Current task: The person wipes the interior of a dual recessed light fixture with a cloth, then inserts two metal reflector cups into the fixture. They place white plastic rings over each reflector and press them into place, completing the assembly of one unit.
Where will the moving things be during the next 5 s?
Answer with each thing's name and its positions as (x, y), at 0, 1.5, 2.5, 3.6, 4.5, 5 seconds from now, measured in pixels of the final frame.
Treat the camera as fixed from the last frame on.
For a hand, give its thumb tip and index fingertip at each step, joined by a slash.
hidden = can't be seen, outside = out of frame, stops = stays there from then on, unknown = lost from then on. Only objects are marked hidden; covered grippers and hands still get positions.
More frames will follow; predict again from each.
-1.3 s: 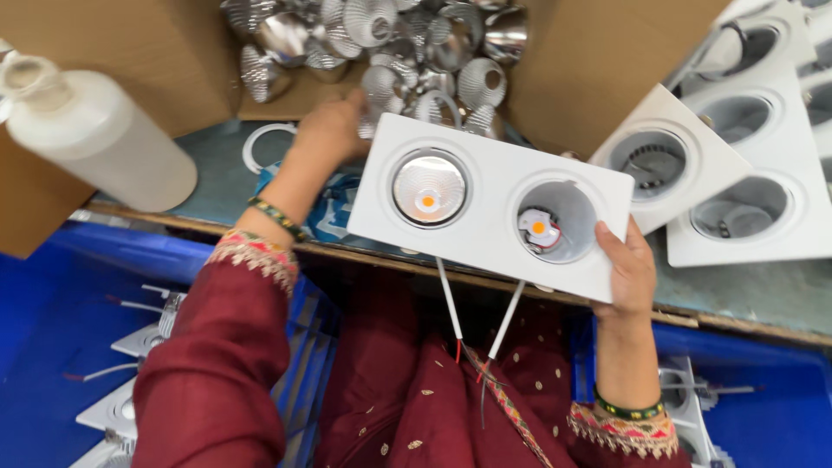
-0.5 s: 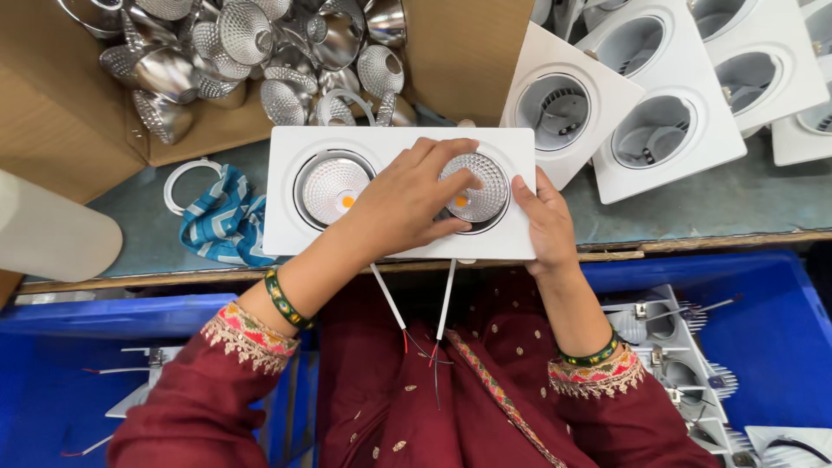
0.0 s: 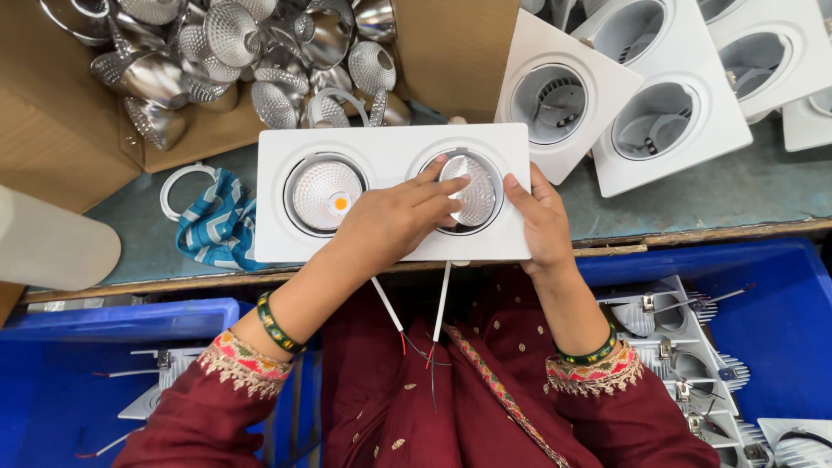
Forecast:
white dual recessed light fixture: (393, 192) (396, 196) (411, 189) (421, 203) (400, 182) (402, 182)
left hand: (445, 222)/(446, 206) (444, 215)/(462, 196) (387, 409)/(389, 399) (330, 267)/(325, 272) (188, 208)/(188, 196) (193, 210)/(187, 207)
right hand: (510, 177)/(496, 159) (512, 177)/(499, 162) (517, 172)/(502, 154) (517, 178)/(502, 159) (506, 164)/(490, 142) (506, 164)/(489, 142)

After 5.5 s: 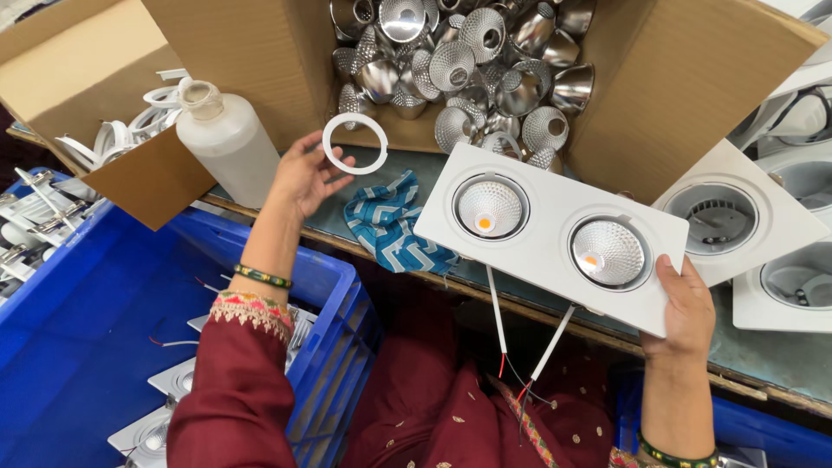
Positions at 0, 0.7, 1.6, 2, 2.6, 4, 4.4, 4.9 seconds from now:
metal reflector cup: (608, 251) (609, 252) (608, 259) (600, 270) (599, 273) (601, 271) (606, 270) (608, 269)
white plastic ring: (355, 143) (348, 166) (490, 192) (496, 192) (497, 196) stops
left hand: (321, 147)/(318, 133) (344, 191)/(336, 136) (495, 230)/(459, 157) (523, 218)/(469, 153) (534, 216)/(463, 171) (558, 169)/(531, 103) (594, 184)/(573, 131) (618, 180)/(602, 118)
right hand: (665, 257)/(651, 231) (664, 259)/(651, 233) (667, 274)/(661, 250) (656, 292)/(657, 270) (656, 295)/(657, 270) (657, 292)/(658, 270) (664, 293)/(664, 271) (671, 287)/(665, 265)

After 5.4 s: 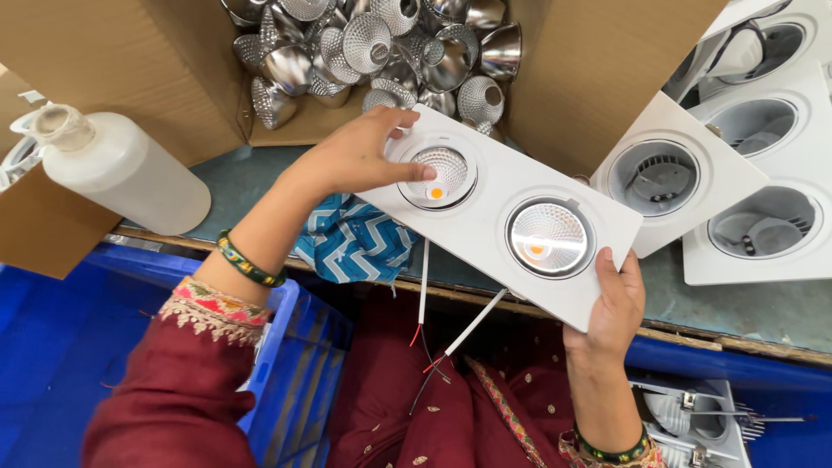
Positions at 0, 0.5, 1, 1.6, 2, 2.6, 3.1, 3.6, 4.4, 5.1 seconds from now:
left hand: (438, 181)/(419, 117) (446, 213)/(456, 132) (441, 210)/(467, 141) (410, 135)/(397, 93) (398, 155)/(413, 149) (390, 164)/(412, 153) (393, 165)/(414, 155) (395, 165)/(416, 155) (398, 174)/(414, 161) (393, 179)/(405, 157)
right hand: (608, 250)/(602, 229) (609, 249)/(603, 227) (605, 249)/(600, 228) (606, 244)/(599, 223) (662, 226)/(716, 131) (403, 140)/(442, 72) (429, 133)/(472, 74) (428, 101)/(475, 34) (375, 107)/(395, 46) (349, 76)/outside

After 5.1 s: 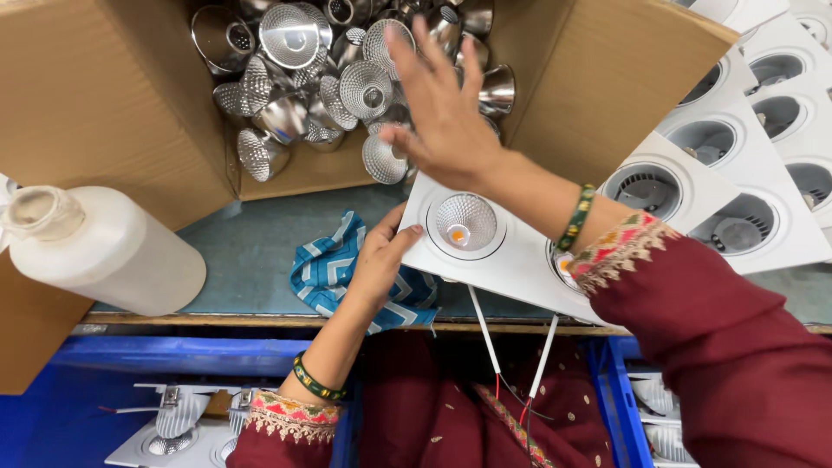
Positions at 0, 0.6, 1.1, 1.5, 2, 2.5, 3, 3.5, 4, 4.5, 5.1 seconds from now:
metal reflector cup: (577, 265) (576, 265) (578, 264) (587, 252) (595, 247) (591, 258) (589, 255) (582, 248) (577, 245) (585, 247) (597, 258)
blue chevron cloth: (354, 277) (354, 277) (354, 277) (354, 277) (354, 277) (354, 277) (369, 296) (375, 306) (371, 300) stops
left hand: (416, 231)/(421, 207) (414, 233)/(419, 210) (415, 233)/(420, 210) (400, 229)/(413, 213) (401, 231)/(417, 219) (378, 259)/(391, 240) (411, 342)/(424, 343) (374, 307)/(372, 308) (383, 301)/(373, 300) (447, 391)/(438, 369) (387, 254)/(381, 244)
right hand: (386, 141)/(401, 47) (434, 185)/(435, 122) (455, 223)/(456, 169) (424, 295)/(395, 213) (427, 295)/(399, 206) (470, 249)/(478, 176) (467, 247)/(466, 214) (471, 243)/(470, 198) (472, 243)/(473, 191) (465, 249)/(464, 191) (472, 264)/(468, 200)

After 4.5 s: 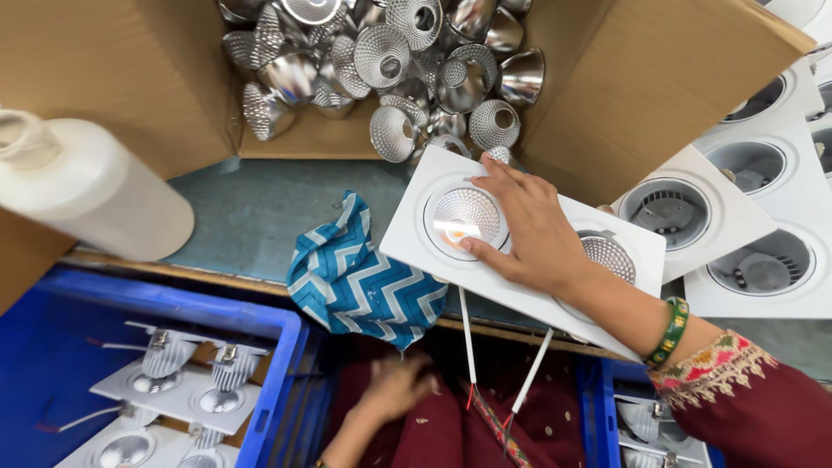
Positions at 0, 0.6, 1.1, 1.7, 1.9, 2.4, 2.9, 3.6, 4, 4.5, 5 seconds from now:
white dual recessed light fixture: (528, 244) (536, 258) (529, 255) (527, 261) (524, 262) (522, 256) (523, 259) (526, 285) (514, 304) stops
metal reflector cup: (601, 265) (611, 277) (601, 276) (600, 284) (595, 284) (591, 272) (594, 279) (594, 310) (577, 334) stops
white plastic ring: (465, 221) (470, 229) (465, 234) (463, 239) (460, 242) (465, 236) (463, 237) (455, 258) (447, 279) (453, 285) (453, 284)
blue chevron cloth: (364, 279) (369, 277) (339, 274) stops
left hand: (431, 381)/(425, 356) (383, 240)/(378, 229) (440, 210)/(434, 184) (435, 388)/(422, 393) (381, 324)/(375, 322) (386, 302)/(381, 302) (431, 354)/(433, 343) (427, 219)/(433, 203) (431, 251)/(433, 230) (437, 260)/(439, 244) (436, 257)/(438, 243)
right hand: (468, 246)/(477, 183) (473, 263)/(479, 193) (469, 272)/(477, 196) (465, 263)/(470, 196) (465, 269)/(469, 205) (466, 264)/(473, 196) (464, 265)/(473, 197) (475, 249)/(495, 183) (470, 259)/(482, 223) stops

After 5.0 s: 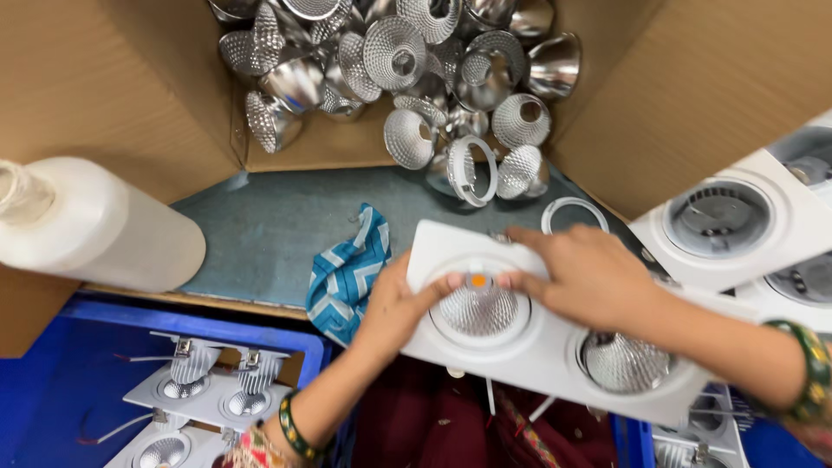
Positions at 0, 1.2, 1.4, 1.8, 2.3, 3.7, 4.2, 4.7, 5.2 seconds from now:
white dual recessed light fixture: (553, 325) (563, 274) (565, 273) (564, 270) (560, 265) (551, 240) (561, 249) (554, 264) (545, 251)
metal reflector cup: (627, 356) (636, 297) (639, 297) (636, 295) (646, 287) hidden (641, 257) (612, 285) (580, 267)
white plastic ring: (478, 303) (483, 249) (486, 250) (485, 247) (484, 241) (481, 262) (489, 250) (502, 245) (510, 240)
left hand: (458, 276)/(458, 254) (475, 235)/(453, 183) (479, 233)/(455, 181) (481, 228)/(462, 179) (457, 212)/(450, 192) (411, 202)/(426, 193) (427, 215)/(451, 211) (423, 231)/(446, 221) (421, 225)/(442, 211)
right hand: (497, 281)/(508, 231) (537, 333)/(506, 271) (539, 329)/(505, 270) (523, 331)/(498, 274) (509, 357)/(524, 265) (433, 286)/(410, 162) (449, 231)/(446, 146) (516, 165)/(539, 181) (527, 155)/(553, 179)

